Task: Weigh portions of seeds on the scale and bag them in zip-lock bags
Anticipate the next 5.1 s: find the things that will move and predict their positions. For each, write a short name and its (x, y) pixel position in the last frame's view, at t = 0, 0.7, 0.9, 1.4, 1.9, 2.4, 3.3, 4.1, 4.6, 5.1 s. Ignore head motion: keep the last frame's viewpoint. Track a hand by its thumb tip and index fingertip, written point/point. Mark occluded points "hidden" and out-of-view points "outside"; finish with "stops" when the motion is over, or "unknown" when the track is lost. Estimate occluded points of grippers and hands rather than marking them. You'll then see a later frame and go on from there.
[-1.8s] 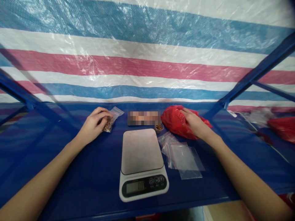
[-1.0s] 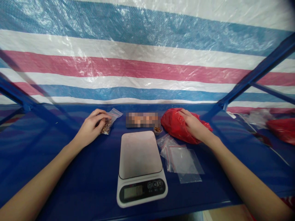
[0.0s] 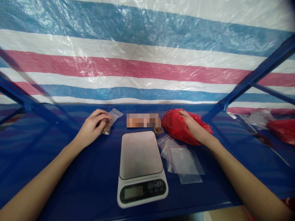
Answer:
red plastic bag of seeds: (182, 126) (182, 126) (182, 126) (182, 127) (182, 126) (182, 126) (190, 124) stops
right hand: (177, 121)/(171, 117) (180, 121)/(171, 120) (184, 118)/(176, 120) (183, 117)/(176, 118) (177, 122)/(169, 119) (183, 123)/(171, 120) (174, 116)/(173, 117) (166, 126)/(156, 128) (170, 122)/(165, 118) (163, 129)/(159, 129)

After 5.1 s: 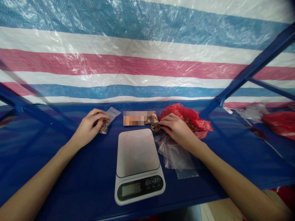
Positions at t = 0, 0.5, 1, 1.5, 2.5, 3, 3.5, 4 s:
right hand: (160, 126)/(156, 126) (159, 127)/(158, 128) (161, 125)/(159, 126) (158, 126)/(155, 125) (160, 132)/(159, 131) (158, 125)/(155, 125) (158, 127)/(152, 129) (154, 128)/(153, 127)

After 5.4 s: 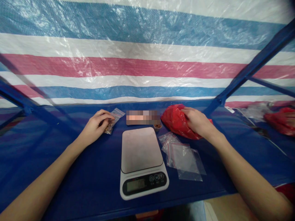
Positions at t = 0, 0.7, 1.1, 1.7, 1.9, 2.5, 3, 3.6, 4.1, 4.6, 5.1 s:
red plastic bag of seeds: (182, 122) (188, 120) (188, 120) (188, 120) (188, 120) (188, 120) (188, 120) (188, 120) (188, 120) (188, 120) (182, 122)
right hand: (188, 117)/(177, 115) (166, 119)/(163, 119) (161, 124)/(158, 124) (163, 121)/(158, 123) (160, 122)/(156, 125) (160, 122)/(155, 125) (160, 123)/(154, 125) (162, 125)/(155, 128) (164, 122)/(157, 124) (161, 122)/(156, 122) (188, 110)/(183, 114)

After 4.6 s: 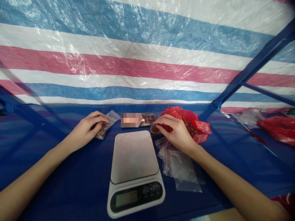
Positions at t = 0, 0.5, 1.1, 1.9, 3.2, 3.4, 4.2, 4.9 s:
red plastic bag of seeds: (187, 123) (180, 126) (181, 124) (181, 124) (181, 124) (181, 124) (179, 126) (179, 126)
right hand: (157, 125)/(153, 125) (186, 113)/(181, 117) (178, 118)/(170, 122) (161, 126)/(153, 121) (158, 132)/(153, 127) (170, 119)/(166, 115) (187, 120)/(176, 117) (183, 116)/(181, 115)

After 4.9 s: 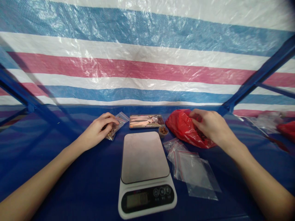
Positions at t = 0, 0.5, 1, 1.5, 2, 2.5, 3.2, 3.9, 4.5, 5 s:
red plastic bag of seeds: (189, 128) (190, 128) (195, 126) stops
right hand: (192, 118)/(190, 117) (194, 111)/(193, 112) (168, 131)/(165, 132) (168, 129)/(165, 130) (168, 128)/(164, 128) (165, 130)/(163, 130) (167, 129)/(163, 129) (166, 128)/(162, 126) (167, 126)/(165, 123) (161, 126)/(160, 127)

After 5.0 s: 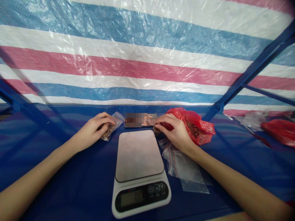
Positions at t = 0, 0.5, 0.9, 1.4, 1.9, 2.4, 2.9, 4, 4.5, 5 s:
right hand: (156, 124)/(155, 125) (157, 123)/(156, 125) (157, 125)/(155, 125) (159, 123)/(156, 124) (159, 124)/(155, 125) (173, 125)/(157, 126) (174, 126)/(162, 133) (172, 124)/(160, 130) (173, 142)/(168, 158) (183, 169)/(161, 191)

